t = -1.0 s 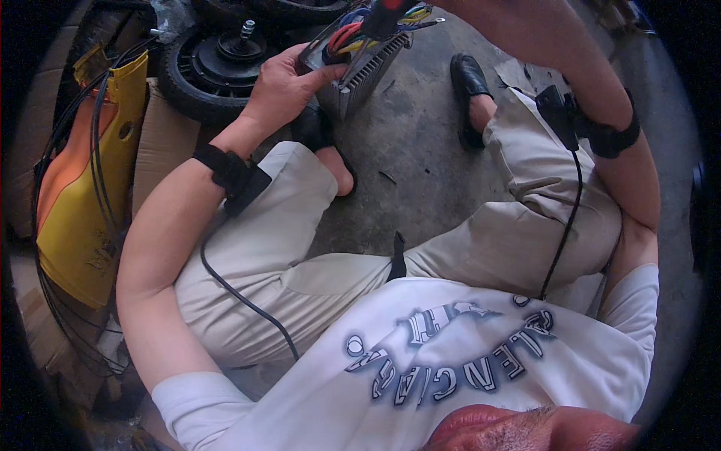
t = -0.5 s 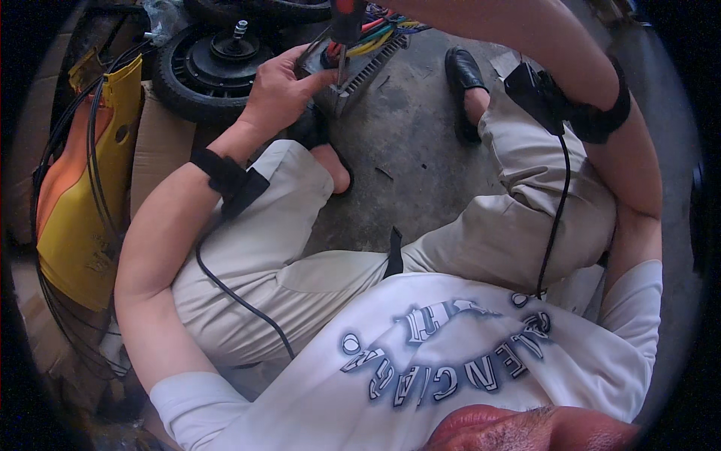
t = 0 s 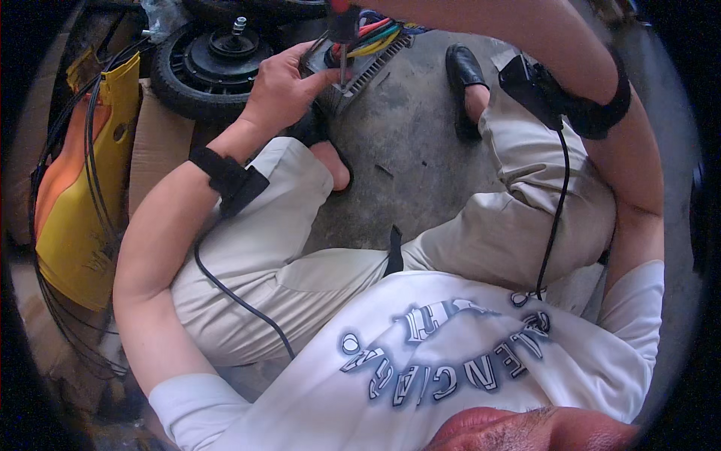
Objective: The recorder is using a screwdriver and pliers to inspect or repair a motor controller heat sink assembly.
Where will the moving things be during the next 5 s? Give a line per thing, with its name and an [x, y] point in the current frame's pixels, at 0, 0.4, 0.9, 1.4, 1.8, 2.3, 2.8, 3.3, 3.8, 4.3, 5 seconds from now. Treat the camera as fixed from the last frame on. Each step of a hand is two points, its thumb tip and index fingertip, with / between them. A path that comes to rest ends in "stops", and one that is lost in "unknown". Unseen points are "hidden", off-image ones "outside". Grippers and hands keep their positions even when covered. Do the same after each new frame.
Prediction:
finned metal motor controller with colored wires: [355, 63] [353, 64] [355, 62] [359, 62] [355, 62] [362, 61] [351, 76] [353, 68] [353, 65] [337, 68] [331, 71]
screwdriver with red and black handle: [342, 25] [337, 28] [356, 16] [344, 19] [347, 22] [340, 19] [343, 59] [342, 42] [347, 25] [319, 21] [356, 42]
left hand: [336, 72]/[333, 58] [335, 64]/[332, 51] [337, 62]/[333, 45] [336, 67]/[331, 48] [336, 65]/[332, 48] [345, 66]/[341, 51] [336, 71]/[328, 54] [337, 66]/[329, 49] [332, 61]/[328, 46] [331, 56]/[328, 45] [323, 52]/[318, 37]
right hand: outside outside outside outside outside outside outside [369, 19]/outside outside outside [355, 59]/[350, 51]

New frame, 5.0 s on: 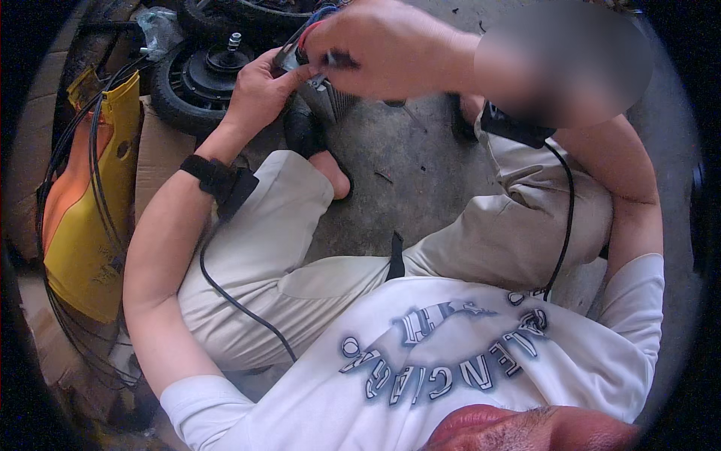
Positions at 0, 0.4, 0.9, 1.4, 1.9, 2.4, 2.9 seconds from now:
finned metal motor controller with colored wires: [320, 86] [329, 45] [340, 45] stops
screwdriver with red and black handle: [338, 59] [363, 52] [386, 46] [388, 37] [391, 49] [385, 56] [379, 37]
left hand: [311, 68]/[305, 54] [304, 75]/[311, 60] stops
right hand: [338, 75]/[333, 68] [335, 104]/[332, 96] [333, 111]/[331, 102] [329, 115]/[326, 103] [323, 112]/[322, 102] stops

